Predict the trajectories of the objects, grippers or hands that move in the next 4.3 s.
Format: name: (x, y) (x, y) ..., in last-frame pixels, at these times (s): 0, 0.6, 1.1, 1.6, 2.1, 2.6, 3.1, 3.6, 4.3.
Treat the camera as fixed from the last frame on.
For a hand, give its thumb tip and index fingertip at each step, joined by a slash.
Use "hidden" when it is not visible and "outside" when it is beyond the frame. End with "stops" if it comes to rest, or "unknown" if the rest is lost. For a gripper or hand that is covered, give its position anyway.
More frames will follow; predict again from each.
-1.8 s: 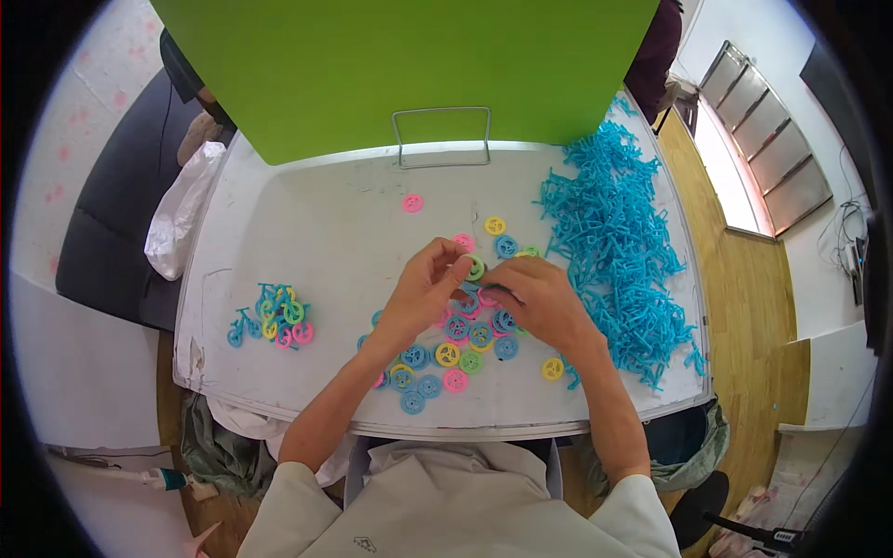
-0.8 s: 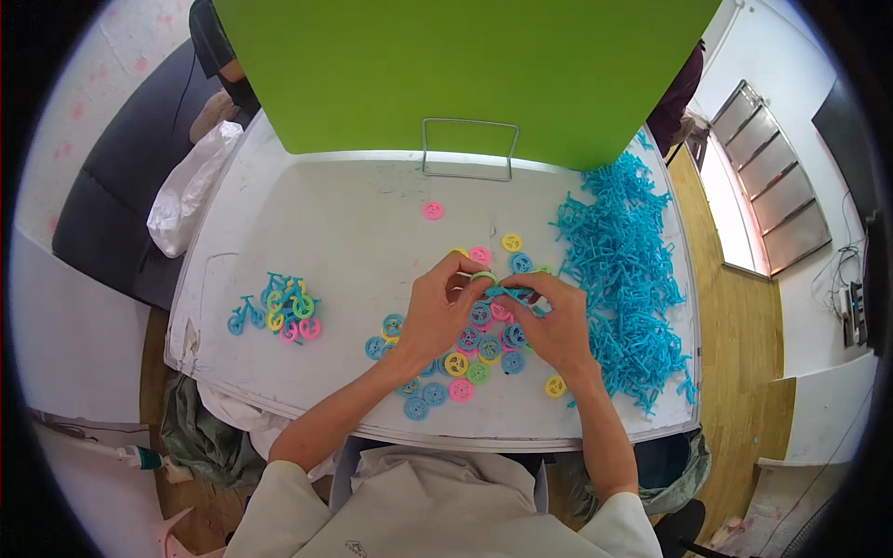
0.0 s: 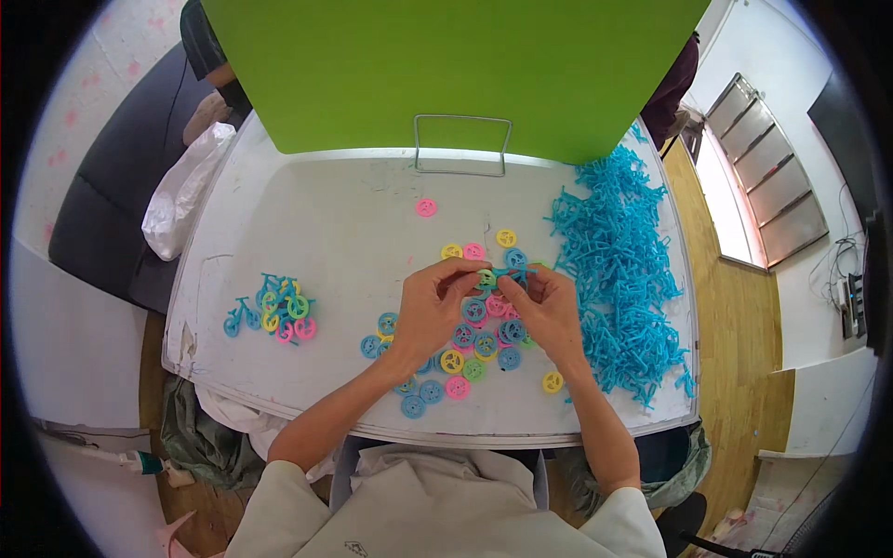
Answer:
teal toy bicycle frame: (511, 278) (512, 284) (515, 277) (534, 258) (570, 249) (520, 268) (512, 281) stops
green toy wheel: (486, 280) (495, 284) (491, 279) (525, 271) (536, 280) (545, 289) (529, 290) (521, 302) hidden
green toy wheel: (539, 270) (539, 270) (539, 270) (522, 270) (505, 269) (488, 269) (481, 278) stops
left hand: (474, 275)/(487, 265) (478, 285)/(489, 270) (474, 277)/(483, 265) (505, 277)/(517, 264) (536, 277)/(538, 265) (483, 262)/(484, 259) (478, 274)/(478, 266) (472, 283)/(468, 277) (472, 283)/(473, 275)
right hand: (502, 284)/(503, 275) (514, 278)/(507, 285) (507, 279)/(511, 278) (536, 258)/(537, 237) (588, 237)/(569, 228) (516, 271)/(503, 265) (496, 292)/(504, 272) (492, 292)/(500, 278) (487, 293)/(494, 260)

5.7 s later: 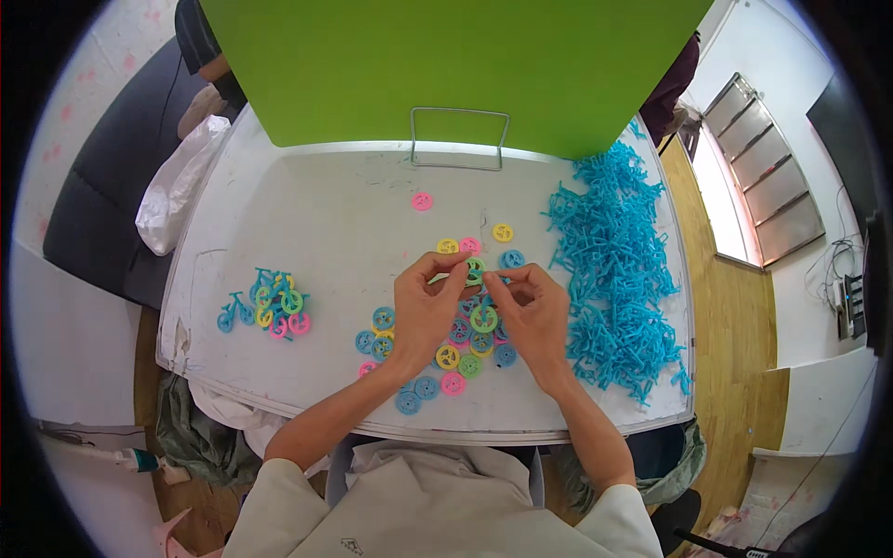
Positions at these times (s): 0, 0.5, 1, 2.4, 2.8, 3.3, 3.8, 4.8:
teal toy bicycle frame: (483, 293) (489, 278) (312, 293) (340, 309) stops
green toy wheel: (483, 319) (490, 300) hidden (332, 332) stops
green toy wheel: (473, 271) (472, 271) (296, 282) (327, 295) stops
teal toy bicycle frame: hidden hidden hidden hidden (534, 276) (557, 257) (534, 272) (508, 279)
blue toy wheel: hidden hidden (472, 284) (472, 284) (481, 281) (482, 276) (493, 285) (490, 288)
left hand: (465, 264)/(470, 256) (462, 262)/(468, 255) (304, 272)/(310, 260) (460, 278)/(465, 268) (483, 267)/(485, 268) (481, 269)/(485, 266) (495, 281)/(500, 273) (486, 276)/(487, 271)
right hand: (489, 279)/(496, 279) (489, 288)/(495, 270) (567, 304)/(571, 280) (562, 250)/(560, 242) (516, 277)/(525, 273) (552, 250)/(555, 249) (541, 251)/(537, 253) (504, 276)/(506, 261)

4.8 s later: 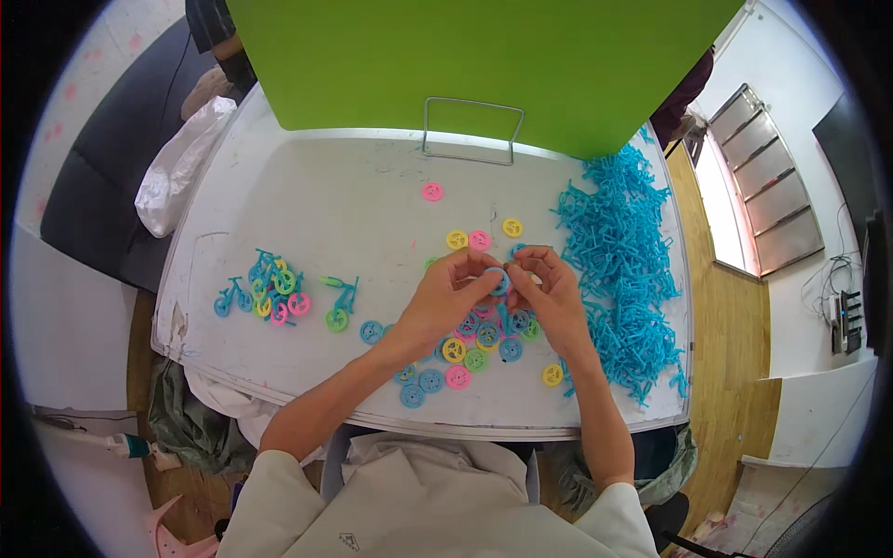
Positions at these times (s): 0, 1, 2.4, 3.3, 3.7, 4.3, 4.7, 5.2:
teal toy bicycle frame: (516, 273) (501, 277) (517, 268) (548, 249) (534, 267) (531, 273) (526, 270) (512, 277)
blue toy wheel: (497, 282) (474, 267) (499, 268) hidden hidden hidden hidden hidden
blue toy wheel: (521, 255) (521, 255) hidden hidden (485, 262) (484, 265) (489, 270) (477, 270)
left hand: (495, 269)/(497, 265) (473, 261)/(473, 259) (482, 276)/(495, 258) (488, 275)/(494, 250) (489, 265)/(484, 253) (486, 257)/(489, 258) (490, 261)/(492, 263) (475, 273)/(478, 268)
right hand: (513, 271)/(515, 255) (505, 283)/(506, 273) (518, 265)/(512, 275) (536, 251)/(535, 232) (519, 262)/(513, 259) (508, 269)/(504, 265) (508, 270)/(508, 266) (494, 281)/(504, 278)

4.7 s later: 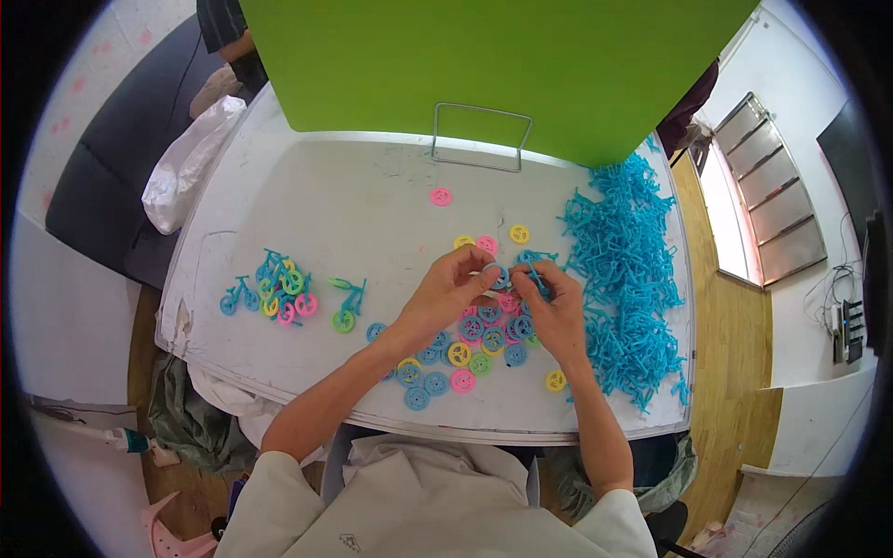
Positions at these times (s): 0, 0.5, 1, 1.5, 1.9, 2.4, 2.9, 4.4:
teal toy bicycle frame: (532, 276) (518, 283) (509, 279) (510, 280) (512, 278) (425, 258) hidden hidden
blue toy wheel: hidden hidden (492, 310) (495, 313) (491, 306) (417, 288) hidden hidden
blue toy wheel: (495, 276) (484, 276) (486, 271) (494, 272) (497, 267) (415, 240) hidden hidden
teal toy bicycle frame: (541, 258) (541, 258) (541, 258) (541, 258) (541, 258) (546, 260) (549, 261) (512, 280)
green toy wheel: (443, 271) (443, 271) (443, 271) (443, 271) (443, 271) (443, 271) (443, 271) (484, 273)
left hand: (497, 267)/(498, 269) (482, 278)/(484, 273) (486, 266)/(491, 256) (485, 265)/(495, 254) (486, 264)/(493, 255) (410, 230)/(423, 226) (347, 301)/(355, 286) (485, 270)/(480, 265)
right hand: (514, 276)/(514, 273) (500, 287)/(510, 284) (505, 289)/(509, 268) (506, 284)/(507, 278) (510, 283)/(511, 270) (537, 277)/(543, 245) (567, 278)/(572, 262) (501, 286)/(503, 272)

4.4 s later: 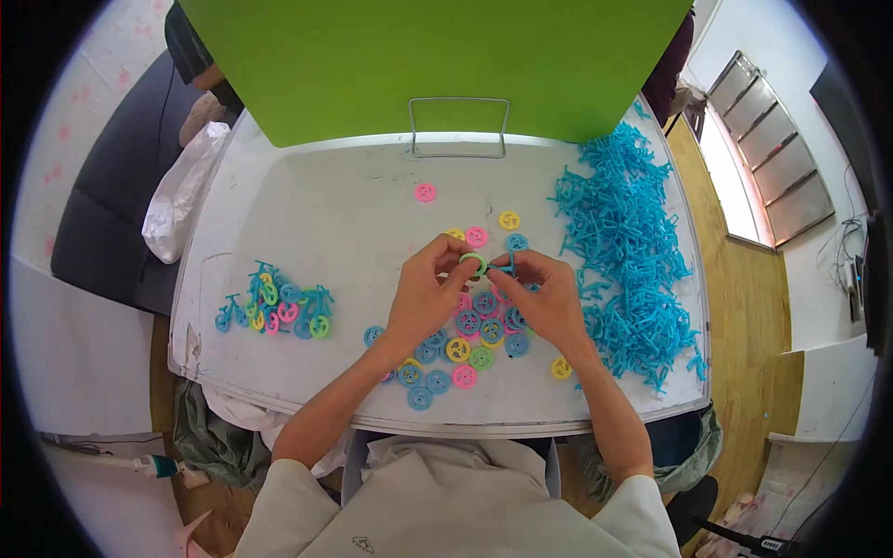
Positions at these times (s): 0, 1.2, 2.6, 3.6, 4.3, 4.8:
teal toy bicycle frame: (505, 269) (496, 278) (495, 272) (502, 275) (505, 270) (522, 257)
green toy wheel: (473, 265) (468, 274) (476, 266) (482, 271) (491, 282) hidden
green toy wheel: (481, 357) (481, 357) (481, 357) (481, 357) (481, 357) (465, 308)
left hand: (475, 262)/(470, 257) (469, 274)/(466, 271) (467, 259)/(475, 250) (474, 266)/(478, 260) (482, 273)/(483, 262) (487, 358)/(492, 335)
right hand: (493, 277)/(495, 262) (489, 287)/(485, 258) (492, 279)/(493, 265) (497, 283)/(499, 273) (497, 289)/(499, 246) (518, 265)/(516, 236)

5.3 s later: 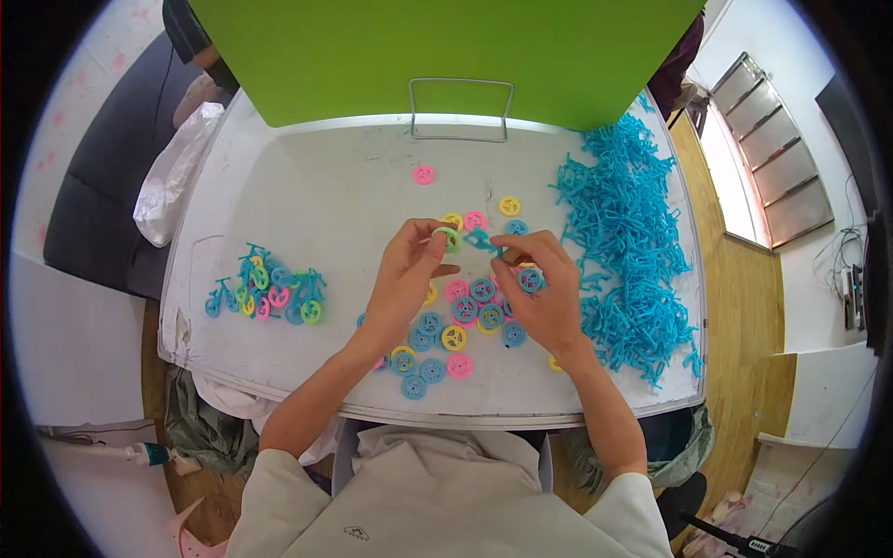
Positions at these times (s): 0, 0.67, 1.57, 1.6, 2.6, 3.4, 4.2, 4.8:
teal toy bicycle frame: (484, 243) (494, 260) (489, 274) (490, 274) (504, 262) (501, 265) hidden hidden
green toy wheel: (446, 239) (456, 245) (458, 259) (458, 258) (480, 259) (475, 263) (251, 285) (252, 289)
left hand: (447, 234)/(451, 232) (455, 238)/(457, 236) (454, 255)/(458, 254) (453, 255)/(457, 253) (466, 260)/(475, 247) (464, 260)/(468, 251) (251, 281)/(252, 269) (252, 284)/(250, 272)
right hand: (502, 267)/(497, 243) (497, 268)/(500, 254) (509, 282)/(496, 271) (509, 282)/(496, 272) (498, 263)/(498, 266) (495, 266)/(506, 263) (535, 322)/(533, 311) (524, 342)/(524, 334)

